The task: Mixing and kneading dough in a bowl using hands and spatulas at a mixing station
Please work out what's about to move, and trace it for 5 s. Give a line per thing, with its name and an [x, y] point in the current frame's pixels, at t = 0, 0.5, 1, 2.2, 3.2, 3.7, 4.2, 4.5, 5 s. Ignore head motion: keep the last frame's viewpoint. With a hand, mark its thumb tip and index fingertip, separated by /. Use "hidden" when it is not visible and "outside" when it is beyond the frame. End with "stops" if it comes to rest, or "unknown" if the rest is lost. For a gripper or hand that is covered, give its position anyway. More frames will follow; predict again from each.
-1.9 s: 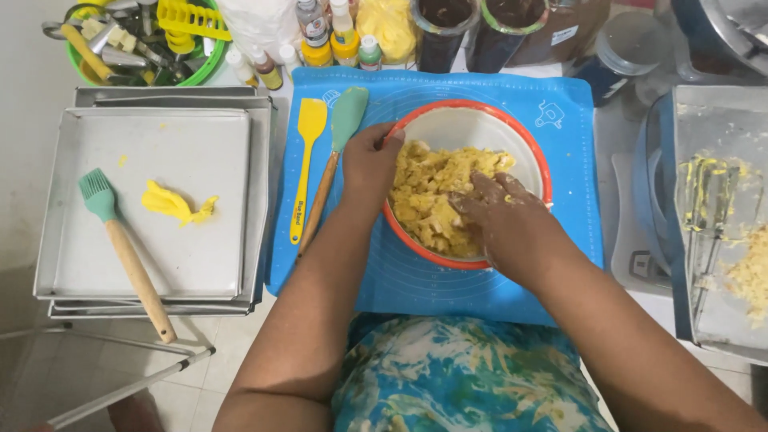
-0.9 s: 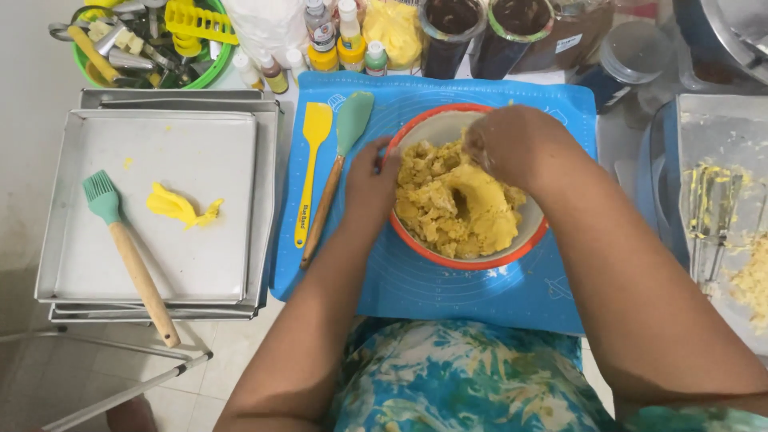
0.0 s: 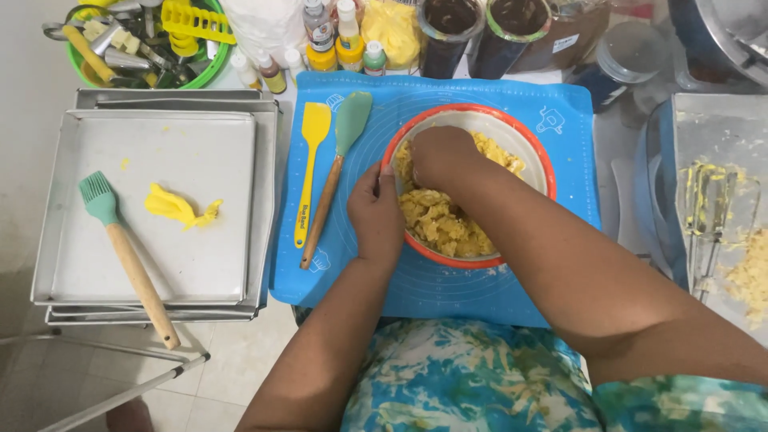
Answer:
white bowl with orange rim: [468, 185] [472, 183] [469, 182] [469, 181] [465, 181] [463, 180] [466, 178] [481, 184] [487, 188]
crumbly yellow dough: [446, 210] [466, 198] [460, 197] [457, 208] [449, 197] [451, 200] [454, 185] [465, 193] [473, 200]
left hand: [383, 163]/[383, 155] [393, 143]/[393, 139] [388, 145]/[394, 140] [388, 145]/[390, 142] [390, 148]/[389, 144] [392, 184]/[384, 173] [413, 144]/[415, 113] [442, 128]/[446, 101] [452, 120]/[462, 97]
right hand: [417, 168]/[428, 168] [506, 155]/[476, 115] [520, 213]/[492, 176] [412, 187]/[422, 163] [442, 184]/[436, 182] [449, 174]/[448, 158] [501, 139]/[500, 132] [469, 139]/[466, 132] [445, 152]/[438, 126]

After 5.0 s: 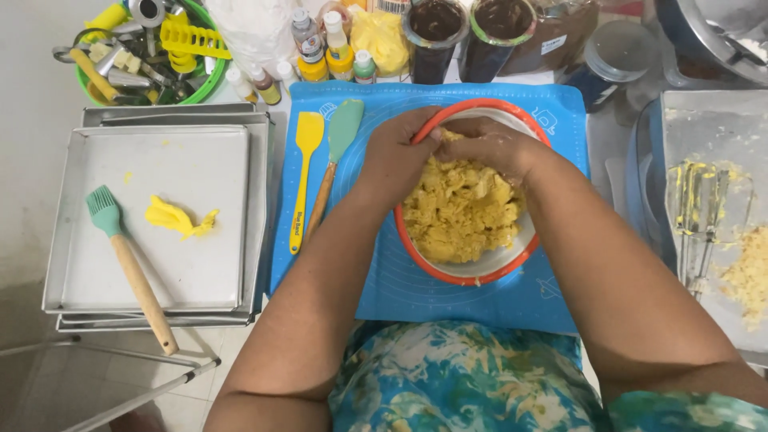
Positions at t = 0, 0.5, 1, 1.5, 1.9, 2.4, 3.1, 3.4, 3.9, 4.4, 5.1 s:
white bowl with orange rim: [474, 191] [469, 186] [466, 187] [475, 183] [462, 176] [461, 177] [462, 185] [469, 196] [477, 194] [465, 185] [459, 187]
crumbly yellow dough: [458, 204] [444, 200] [447, 195] [449, 188] [449, 189] [440, 189] [450, 189] [454, 199] [462, 200] [454, 203] [434, 202]
left hand: [437, 126]/[446, 103] [431, 134]/[436, 110] [421, 137]/[425, 114] [432, 128]/[436, 104] [423, 130]/[427, 115] [405, 170]/[379, 159] [407, 144]/[406, 116] [434, 151]/[435, 119] [449, 146]/[451, 116] [409, 138]/[413, 117] [393, 149]/[395, 132]
right hand: [427, 158]/[424, 132] [470, 232]/[462, 184] [479, 231]/[475, 217] [470, 200]/[476, 201] [501, 194]/[464, 167] [475, 161]/[461, 161] [506, 151]/[498, 131] [465, 128]/[456, 132] [453, 164]/[449, 139] [474, 194]/[471, 164] [469, 194]/[445, 171]

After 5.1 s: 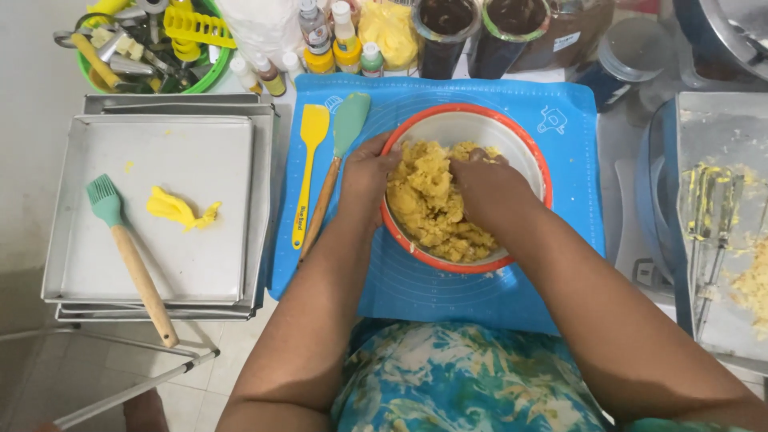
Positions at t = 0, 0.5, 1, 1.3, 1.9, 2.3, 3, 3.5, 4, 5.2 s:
white bowl with orange rim: [466, 187] [463, 186] [482, 195] [485, 199] [485, 197] [485, 197] [480, 192] stops
crumbly yellow dough: [439, 202] [451, 200] [462, 216] [461, 219] [466, 217] [464, 222] [472, 204] stops
left hand: [399, 146]/[401, 129] [393, 152]/[393, 132] [427, 158]/[423, 129] [428, 155]/[425, 130] [428, 145]/[428, 126] [426, 158]/[421, 133] [413, 155]/[410, 133] [416, 158]/[409, 135] [435, 171]/[435, 173] [427, 167]/[424, 159]
right hand: [475, 194]/[451, 170] [467, 175]/[466, 135] [432, 203]/[456, 135] [446, 184]/[454, 152] [439, 207]/[457, 146] [419, 181]/[444, 152] [518, 194]/[508, 127] [502, 201]/[505, 140] [494, 193]/[509, 143] [499, 202]/[507, 146]

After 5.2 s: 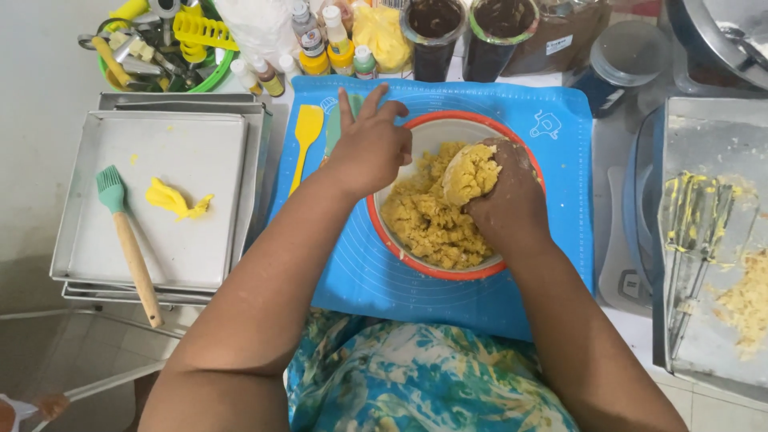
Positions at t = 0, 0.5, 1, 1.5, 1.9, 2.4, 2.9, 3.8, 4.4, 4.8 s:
crumbly yellow dough: [444, 204] [446, 203] [442, 206] [442, 205] [443, 202] [431, 201] [420, 199] [459, 176] [449, 193] [442, 203]
left hand: [409, 164]/[406, 156] [305, 201]/[302, 204] [291, 324]/[291, 312] [289, 321]/[317, 344] [240, 231]/[320, 223] [365, 211]/[357, 188] [370, 200]/[372, 177] [373, 192]/[371, 168] stops
right hand: [475, 200]/[485, 144] [467, 189]/[487, 146] [478, 197]/[486, 148] [476, 197]/[483, 149] [473, 186]/[482, 144] [461, 207]/[450, 122] [425, 206]/[425, 186] [430, 230]/[408, 182] [433, 184]/[415, 149] [462, 188]/[457, 141]

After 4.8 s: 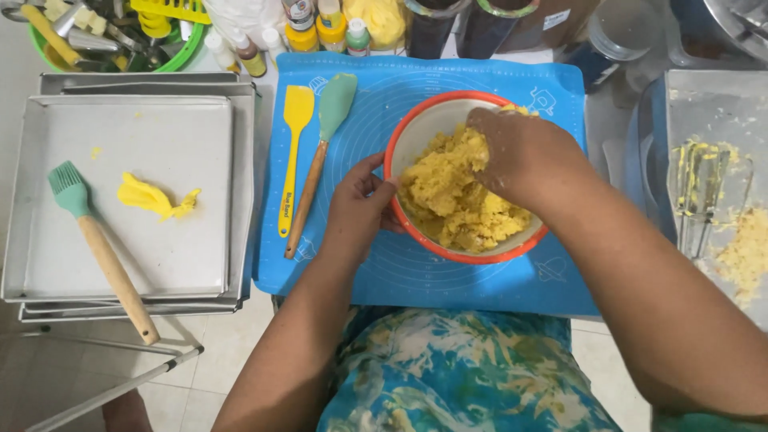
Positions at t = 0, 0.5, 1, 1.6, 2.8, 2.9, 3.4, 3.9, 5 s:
white bowl with orange rim: [473, 178] [472, 177] [471, 176] [472, 172] [471, 175] [472, 174] [472, 172] [486, 188] [493, 181]
crumbly yellow dough: [461, 188] [470, 182] [475, 171] [460, 181] [473, 163] [474, 160] [479, 153] [475, 185] [476, 193]
left hand: [393, 178]/[387, 154] [400, 176]/[397, 124] [401, 148]/[397, 124] [406, 139]/[397, 120] [394, 151]/[389, 128] [397, 152]/[388, 129] [396, 173]/[379, 152] [420, 156]/[393, 131] [416, 139]/[420, 118]
right hand: [484, 172]/[473, 123] [497, 243]/[443, 186] [456, 199]/[413, 164] [442, 181]/[441, 109] [458, 211]/[442, 201] [440, 193]/[444, 189] [421, 198]/[421, 183] [518, 157]/[515, 152] [418, 198]/[452, 179]

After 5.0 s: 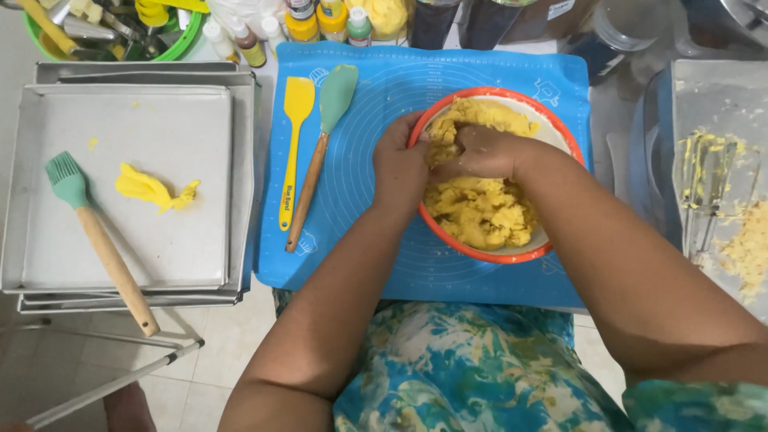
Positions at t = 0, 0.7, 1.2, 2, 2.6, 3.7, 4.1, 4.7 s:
crumbly yellow dough: [480, 186] [488, 181] [487, 176] [484, 163] [476, 177] [474, 189] [469, 187] [470, 177]
left hand: [419, 131]/[423, 110] [425, 137]/[422, 113] [425, 136]/[427, 118] [425, 141]/[426, 116] [420, 170]/[400, 149] [410, 131]/[413, 124] [413, 140]/[418, 132] [413, 141]/[419, 132]
right hand: [422, 190]/[456, 172] [490, 186]/[489, 145] [526, 206]/[548, 163] [469, 192]/[472, 198] [513, 172]/[507, 165] [456, 167]/[478, 165] [486, 204]/[484, 178] [468, 207]/[460, 192]

